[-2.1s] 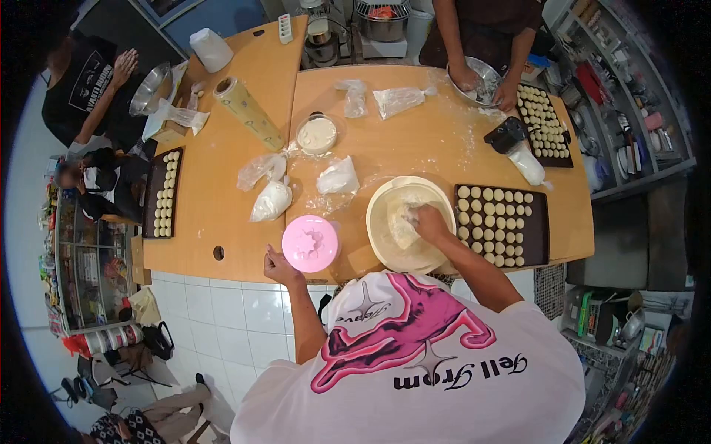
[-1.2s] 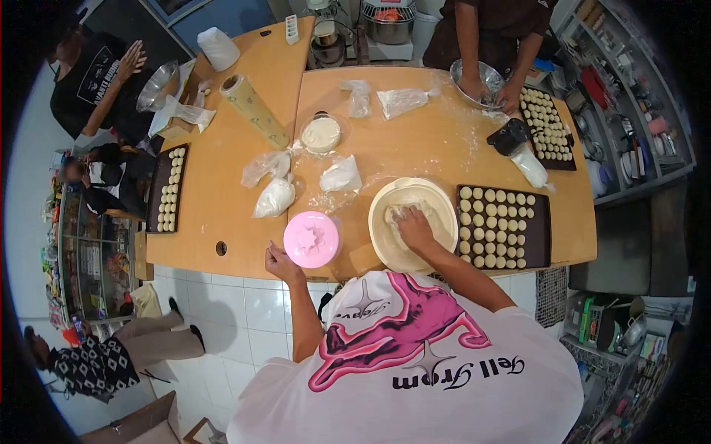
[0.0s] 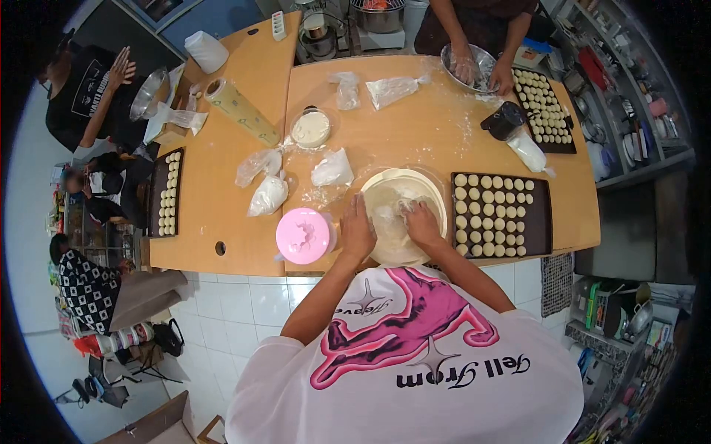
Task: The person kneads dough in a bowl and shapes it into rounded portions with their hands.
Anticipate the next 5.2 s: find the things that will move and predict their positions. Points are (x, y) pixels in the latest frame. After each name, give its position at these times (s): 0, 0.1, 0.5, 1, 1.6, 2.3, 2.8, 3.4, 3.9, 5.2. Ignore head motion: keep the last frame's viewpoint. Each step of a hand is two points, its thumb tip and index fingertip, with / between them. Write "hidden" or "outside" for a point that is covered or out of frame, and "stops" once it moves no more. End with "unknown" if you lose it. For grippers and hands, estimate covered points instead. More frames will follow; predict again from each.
lump of pale dough: (407, 212) (406, 212) (403, 226) (402, 224) (392, 215) (403, 212) (394, 215) (410, 208) (408, 215) (391, 218)
left hand: (367, 221)/(359, 195) (364, 222)/(358, 195) (359, 222)/(356, 193) (360, 222)/(358, 193) (362, 222)/(358, 194) (408, 196)/(402, 214) (384, 187)/(400, 197) (390, 190)/(391, 190) (365, 205)/(363, 180) (369, 209)/(372, 186)
right hand: (410, 219)/(404, 209) (411, 220)/(403, 211) (411, 229)/(403, 224) (409, 231)/(404, 224) (393, 218)/(392, 214) (415, 207)/(399, 227) (391, 232)/(398, 200) (410, 196)/(417, 189) (416, 218)/(412, 206) (393, 222)/(388, 217)

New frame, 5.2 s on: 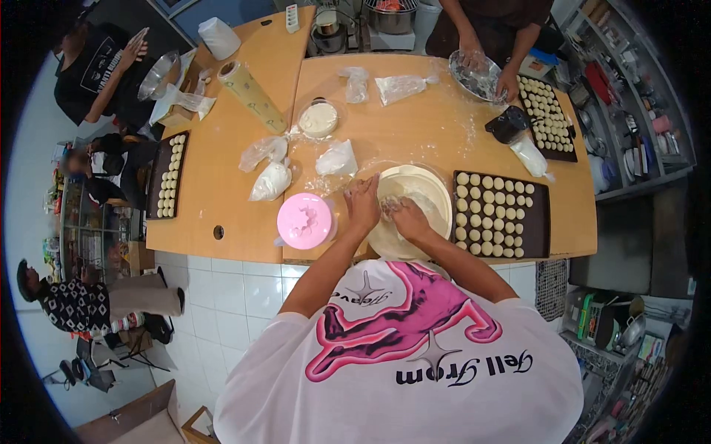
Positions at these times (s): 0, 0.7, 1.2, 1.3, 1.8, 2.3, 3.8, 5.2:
lump of pale dough: (392, 211) (405, 219) (403, 212) (407, 213) (411, 214) (411, 204) (403, 201) (403, 211)
left hand: (372, 200)/(376, 177) (372, 195)/(376, 174) (373, 193)/(378, 173) (373, 193)/(377, 172) (376, 192)/(375, 171) (412, 201)/(406, 197) (404, 182)/(400, 196) (370, 199)/(373, 172)
right hand: (395, 215)/(390, 209) (413, 222)/(405, 216) (409, 208)/(402, 202) (419, 206)/(413, 199) (412, 203)/(413, 197) (410, 194)/(405, 218) (409, 187)/(399, 212) (406, 208)/(399, 198)

